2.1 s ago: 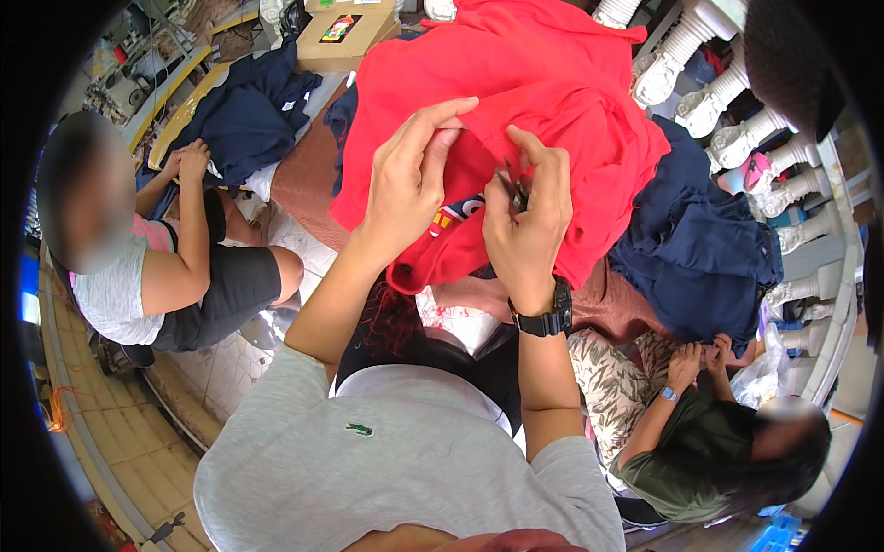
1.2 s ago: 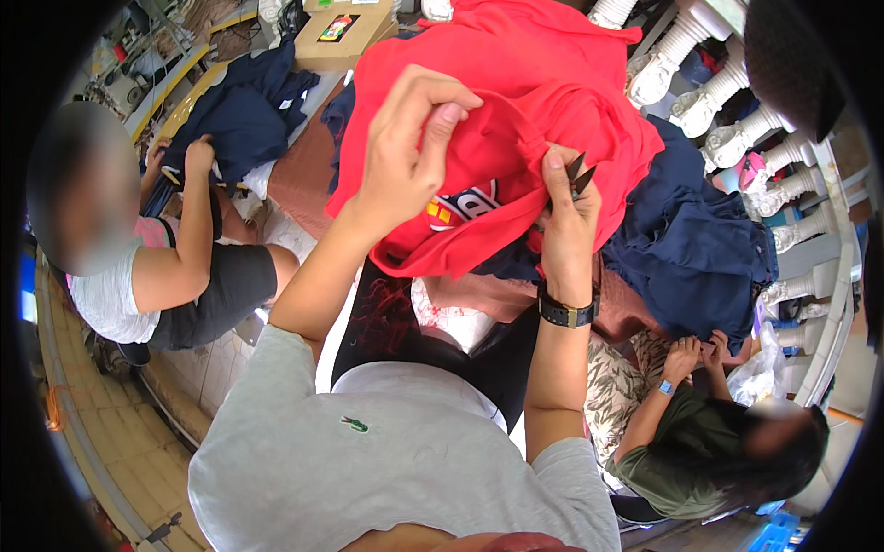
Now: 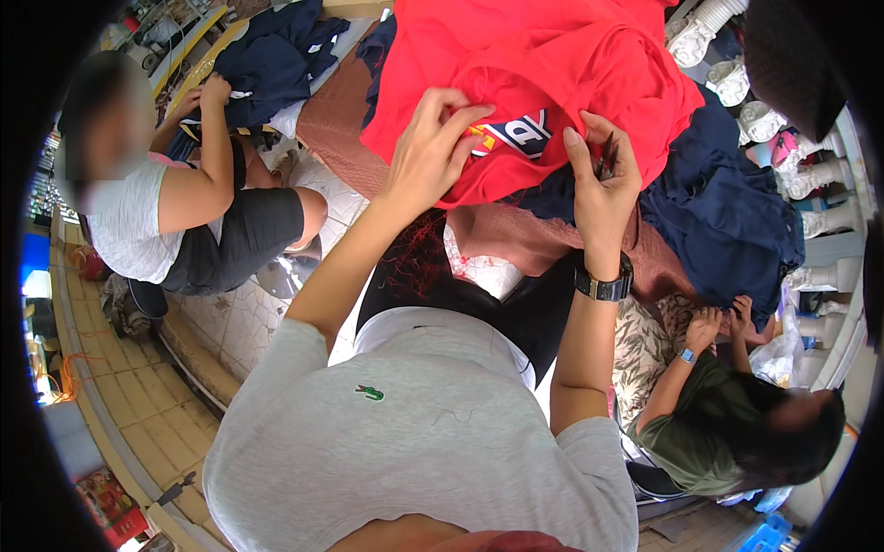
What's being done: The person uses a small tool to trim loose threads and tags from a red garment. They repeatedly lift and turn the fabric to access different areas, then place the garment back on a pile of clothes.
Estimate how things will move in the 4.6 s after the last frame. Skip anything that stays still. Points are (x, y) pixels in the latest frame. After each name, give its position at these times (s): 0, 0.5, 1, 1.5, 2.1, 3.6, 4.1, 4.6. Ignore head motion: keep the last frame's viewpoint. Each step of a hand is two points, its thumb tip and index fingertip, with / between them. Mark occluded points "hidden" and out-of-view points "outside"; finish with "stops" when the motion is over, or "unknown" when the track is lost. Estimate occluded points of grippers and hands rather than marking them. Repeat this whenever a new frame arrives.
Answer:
red shirt: (522, 97) (526, 102) (534, 94) (523, 75) (536, 53) (536, 46) (528, 48) (550, 57)
black thread snips: (606, 156) hidden hidden hidden hidden (475, 122) hidden hidden
left hand: (477, 134)/(481, 118) (478, 191)/(470, 174) (361, 88)/(371, 76) (292, 56)/(319, 44) outside outside outside (477, 243)/(480, 234)
right hand: (570, 135)/(583, 118) (527, 192)/(539, 184) (526, 202)/(533, 193) (506, 183)/(508, 175) (452, 232)/(454, 220) (453, 128)/(467, 122) (476, 258)/(478, 249) (508, 302)/(504, 287)

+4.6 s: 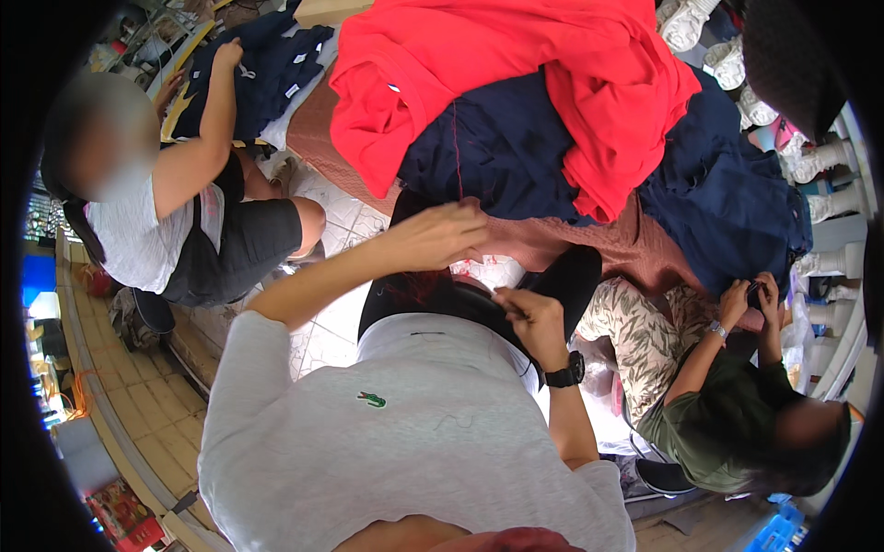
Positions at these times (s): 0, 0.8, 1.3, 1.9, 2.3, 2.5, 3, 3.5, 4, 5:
red shirt: (518, 48) (518, 48) (518, 48) (518, 48) (517, 23) (501, 43) (503, 96) (498, 84) (478, 67) (560, 68)
black thread snips: hidden hidden (555, 198) (601, 264) (631, 99) (590, 63) (523, 165) (520, 158) (605, 119) (739, 76)
left hand: (471, 246)/(473, 236) (357, 335)/(355, 341) (467, 153)/(464, 135) (430, 78)/(399, 50) outside (511, 287)/(519, 272) (379, 124)/(366, 109) (363, 118)/(364, 121) (512, 230)/(543, 171) outside
right hand: (507, 304)/(502, 289) (455, 261)/(455, 253) (542, 189)/(544, 184) (576, 235)/(588, 232) (569, 60)/(591, 29) (544, 58)/(545, 36) (473, 152)/(499, 148) (489, 136)/(497, 118) (507, 49)/(527, 18) (711, 63)/(713, 46)

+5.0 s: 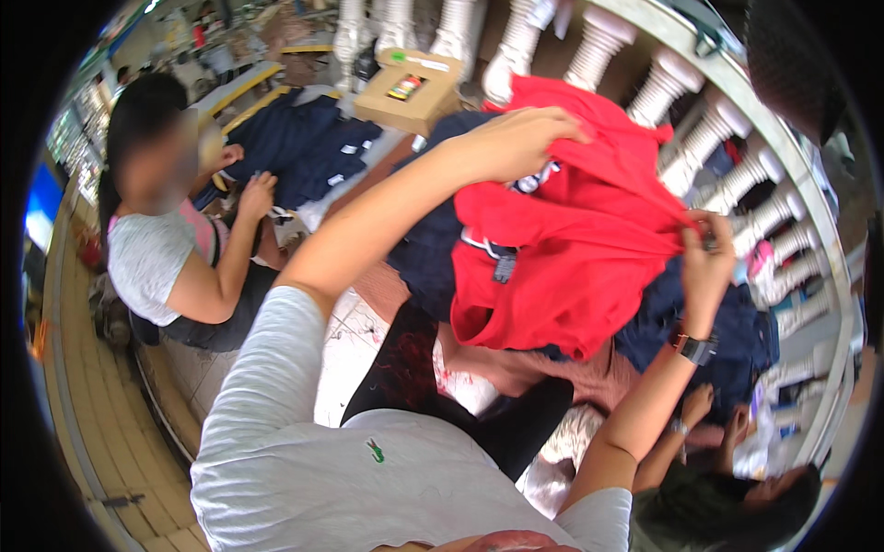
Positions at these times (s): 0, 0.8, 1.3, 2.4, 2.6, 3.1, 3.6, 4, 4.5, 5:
red shirt: (566, 235) (563, 242) (535, 243) (590, 234) (575, 213) (581, 248) (569, 243) (577, 245) (571, 235) (574, 227)
black thread snips: (707, 237) (710, 260) (553, 359) hidden hidden (639, 329) (592, 361) (603, 378) (644, 328) (624, 296)
left hand: (534, 147)/(586, 135) (561, 96)/(569, 84) (458, 137)/(460, 140) unknown
right hand: (686, 228)/(690, 214) (672, 222)/(690, 216) (527, 341)/(543, 349) (744, 107)/(739, 115) (703, 133)/(710, 147) (612, 310)/(613, 324) (559, 342)/(579, 333) (569, 347)/(602, 341) (626, 311)/(625, 308) (607, 279)/(606, 278)

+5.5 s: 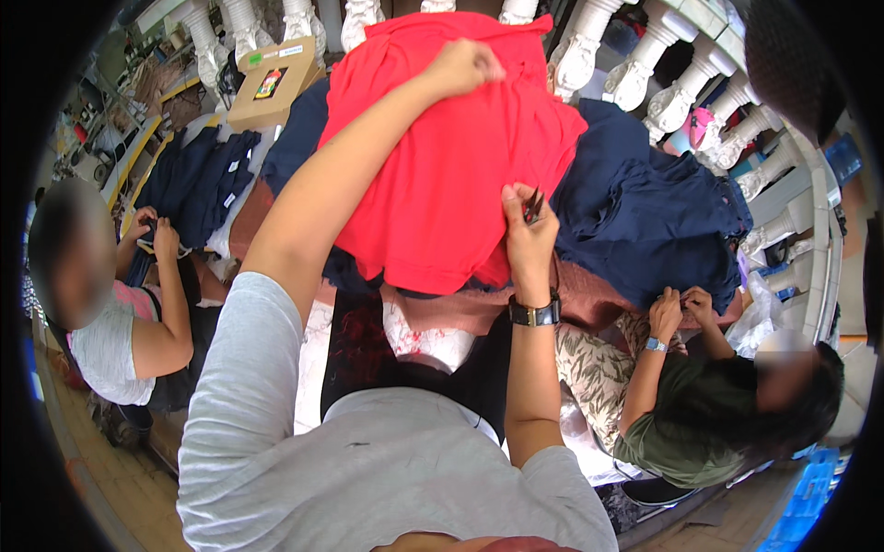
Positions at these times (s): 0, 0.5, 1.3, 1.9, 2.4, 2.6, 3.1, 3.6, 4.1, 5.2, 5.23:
red shirt: (449, 166) (433, 177) (406, 162) (415, 174) (418, 176) (411, 172) (414, 172) (409, 173) (402, 173) (409, 162) (409, 161)
black thread snips: (533, 207) (472, 316) (567, 205) (485, 254) (416, 239) (426, 240) (449, 242) (410, 231) (408, 230) (438, 224) (442, 224)
left hand: (492, 75)/(493, 69) (426, 291)/(443, 281) (299, 126)/(316, 116) (413, 213)/(396, 205) (394, 210)/(392, 208) (379, 209)/(384, 203) (399, 212)/(395, 208) (388, 215)/(391, 216) (391, 219)/(394, 221) (349, 193)/(356, 180) (345, 192)/(353, 179)
right hand: (510, 190)/(510, 191) (453, 303)/(457, 293) (541, 188)/(530, 159) (464, 240)/(474, 227) (412, 213)/(400, 241) (419, 211)/(413, 240) (444, 211)/(428, 238) (414, 210)/(406, 250) (402, 202)/(403, 241) (426, 219)/(428, 194) (431, 220)/(431, 196)

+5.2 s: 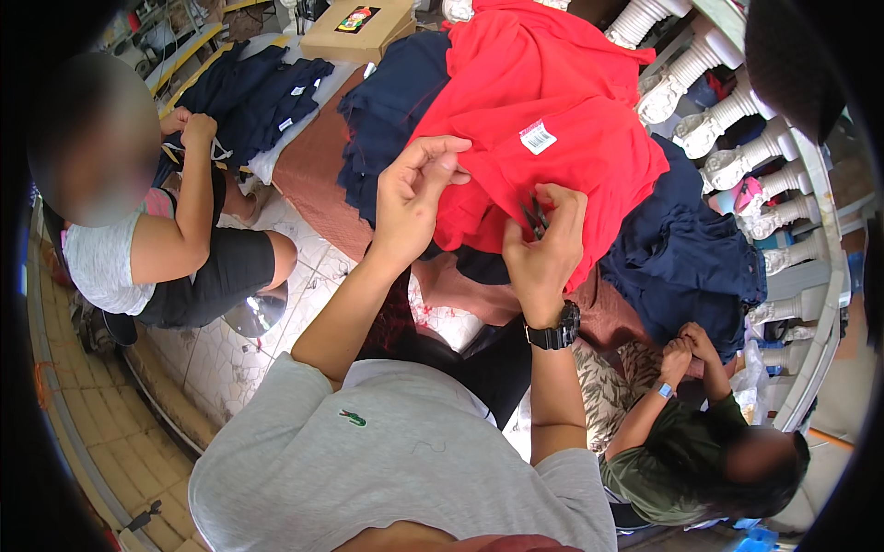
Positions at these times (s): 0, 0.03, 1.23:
left hand: (457, 158)/(467, 147) (454, 155)/(464, 145) (470, 188)/(466, 185)
right hand: (522, 209)/(538, 187) (526, 211)/(540, 190) (540, 184)/(508, 201)

